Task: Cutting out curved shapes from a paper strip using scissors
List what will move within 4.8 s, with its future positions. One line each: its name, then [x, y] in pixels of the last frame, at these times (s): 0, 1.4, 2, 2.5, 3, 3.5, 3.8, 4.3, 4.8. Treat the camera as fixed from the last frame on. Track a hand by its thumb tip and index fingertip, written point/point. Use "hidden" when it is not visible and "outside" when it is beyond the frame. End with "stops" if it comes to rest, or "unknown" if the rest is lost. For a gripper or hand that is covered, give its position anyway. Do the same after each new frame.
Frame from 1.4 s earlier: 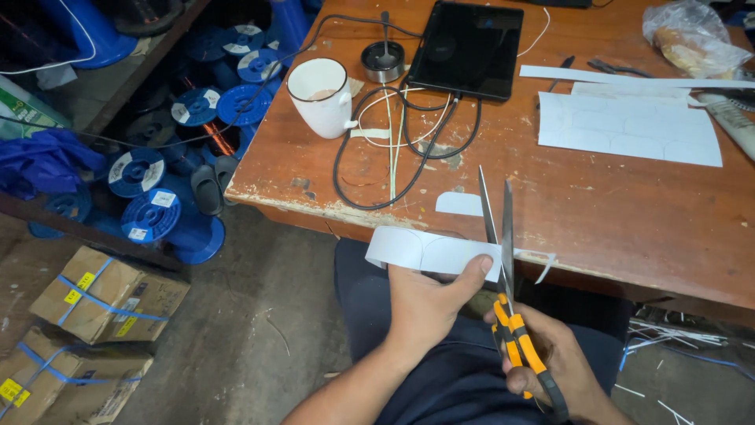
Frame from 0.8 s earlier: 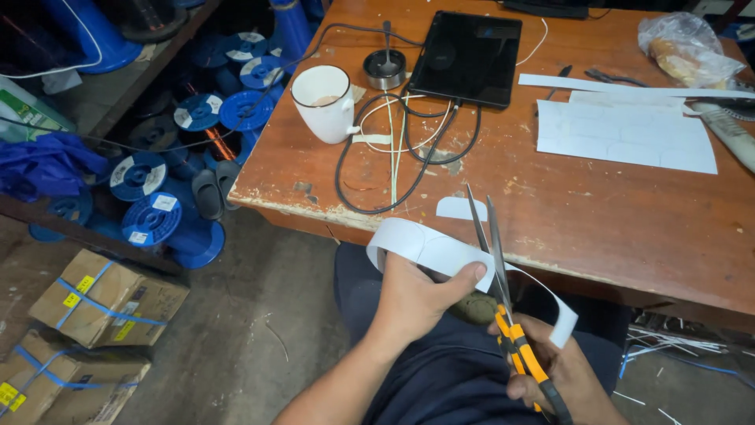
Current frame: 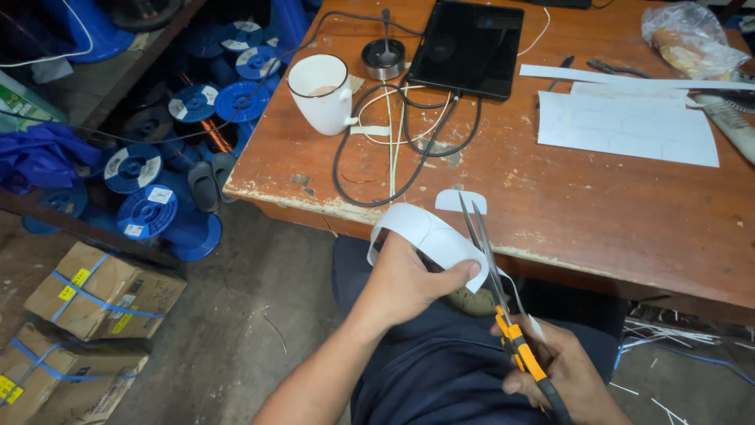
white paper strip with traced curves: [422, 230] [433, 225] [438, 215] [438, 214] [446, 203] [444, 183] [446, 181] [449, 180] [465, 193]
left hand: [477, 267]/[462, 262] [468, 253]/[456, 266] [474, 257]/[454, 274] [474, 258]/[458, 272] [471, 255]/[435, 214] [474, 249]/[455, 205] [474, 250]/[457, 204] [473, 251]/[455, 210] [475, 260]/[476, 253]
right hand: [498, 383]/[491, 337] [490, 382]/[486, 341] [488, 379]/[481, 331] [488, 380]/[480, 335] [485, 378]/[480, 337] stops

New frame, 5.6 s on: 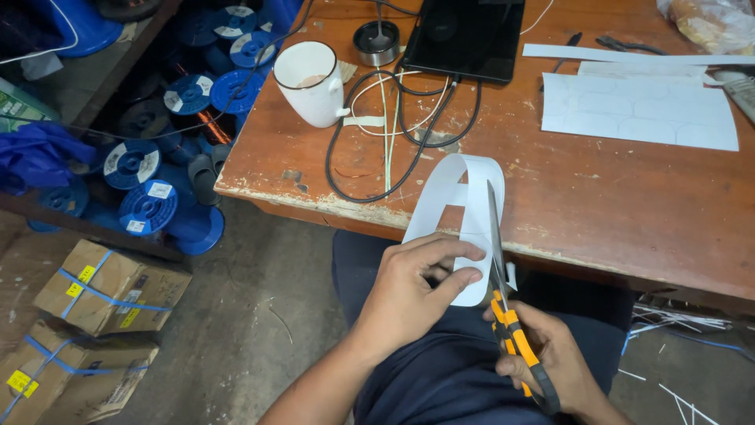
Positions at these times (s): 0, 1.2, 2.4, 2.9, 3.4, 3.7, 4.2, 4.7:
orange and black scissors: [504, 301] [496, 311] [496, 306] [490, 302] [487, 295] [486, 290] [529, 142] [550, 156]
white paper strip with traced curves: [481, 183] [481, 225] [491, 232] [496, 240] [498, 241] [504, 233] [575, 70] [666, 115]
left hand: [477, 271]/[482, 260] [451, 271]/[466, 265] [436, 260]/[463, 258] [445, 271]/[471, 266] [442, 263]/[470, 265] [445, 251]/[474, 251] [512, 77]/[541, 72] [527, 75]/[555, 70]
right hand: [492, 363]/[484, 321] [486, 374]/[484, 333] [490, 371]/[486, 328] [484, 372]/[476, 319] [476, 358]/[474, 318] [473, 347]/[473, 311] [507, 196]/[518, 179] [527, 195]/[535, 176]

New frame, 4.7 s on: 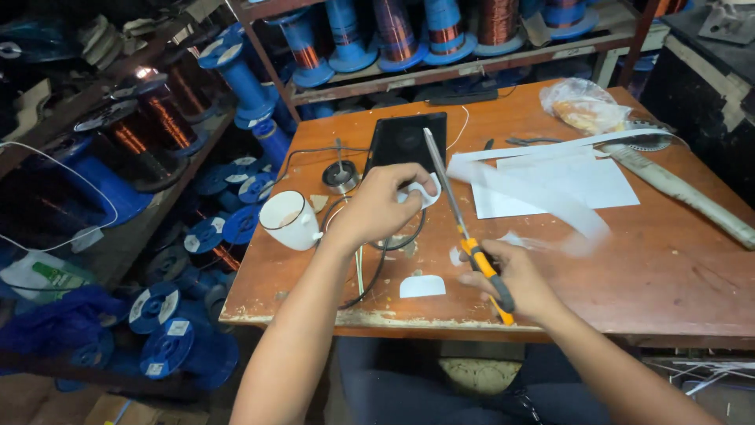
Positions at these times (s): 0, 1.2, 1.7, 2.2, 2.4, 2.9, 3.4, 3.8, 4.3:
orange and black scissors: [468, 242] [465, 398] outside outside outside [613, 400] [603, 383] [604, 376] [597, 373]
white paper strip with traced curves: [537, 198] [563, 247] [544, 265] [495, 305] [508, 305] [536, 307] [523, 303] stops
rounded white paper cutout: [425, 192] [420, 288] stops
left hand: [416, 197]/[434, 190] [478, 329]/[527, 369] [497, 326]/[539, 341] [533, 361]/[522, 327] [562, 356]/[549, 317] [598, 334]/[589, 327] [585, 322]/[576, 332] [587, 319]/[576, 327] [582, 317]/[574, 317]
right hand: [459, 276]/[464, 259] outside outside outside outside outside/[581, 398] outside/[569, 379] outside/[570, 382] outside/[567, 386]

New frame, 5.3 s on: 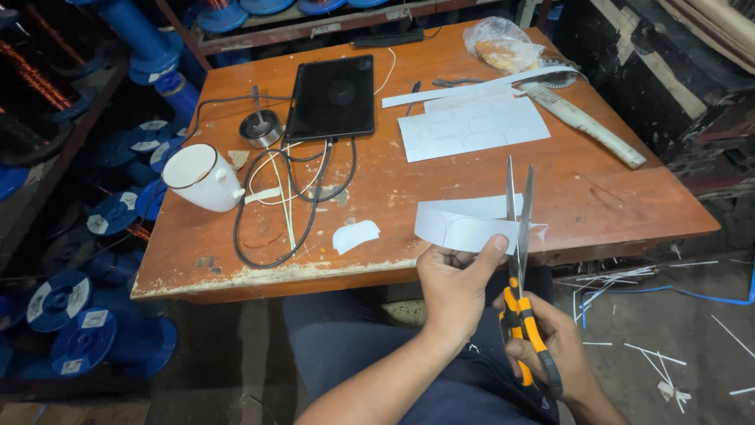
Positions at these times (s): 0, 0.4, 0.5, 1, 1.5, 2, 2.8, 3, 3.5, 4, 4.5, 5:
orange and black scissors: [518, 292] [515, 294] [515, 296] [512, 302] [510, 307] [509, 309] [501, 315] [498, 313] [493, 308] stops
white paper strip with traced curves: [446, 227] [445, 223] [444, 221] [439, 215] [435, 207] [438, 203] [439, 193] [441, 199] [441, 198] [437, 198] [440, 202] [443, 191]
left hand: [502, 239]/[490, 249] [498, 240]/[485, 247] [495, 240]/[483, 245] [486, 244]/[472, 244] [478, 247]/[470, 237] [474, 248]/[460, 247] [465, 246]/[464, 236] [468, 254]/[463, 252] [469, 256]/[461, 261] [464, 254]/[454, 267] [463, 248]/[452, 264] [462, 244]/[445, 268]
right hand: [503, 346]/[495, 310] [500, 344]/[494, 314] [499, 344]/[493, 315] [498, 354]/[494, 319] [498, 359]/[495, 323] [499, 362]/[496, 325] [488, 369]/[485, 331] [486, 372]/[480, 326] [480, 360]/[477, 324] stops

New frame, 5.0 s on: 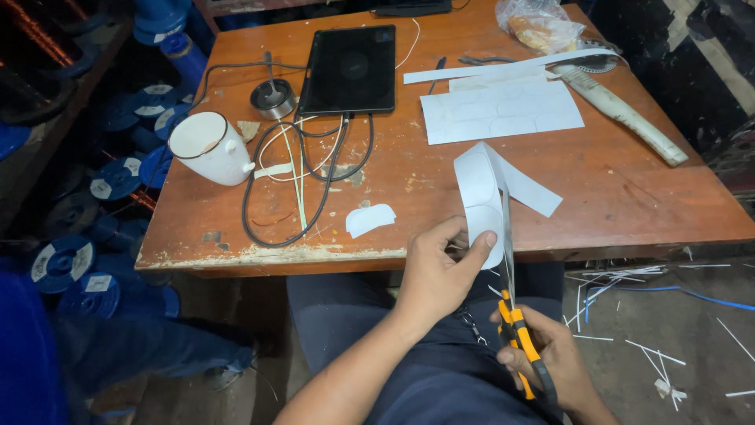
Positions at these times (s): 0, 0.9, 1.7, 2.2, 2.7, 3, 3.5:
white paper strip with traced curves: [475, 177] [469, 176] [471, 176] [492, 184] [497, 182] [500, 183] [508, 187]
left hand: [491, 236]/[471, 260] [483, 229]/[481, 240] [479, 225]/[469, 248] [496, 246]/[473, 276] [493, 246]/[466, 275] [490, 247]/[460, 275] [483, 253]/[469, 271]

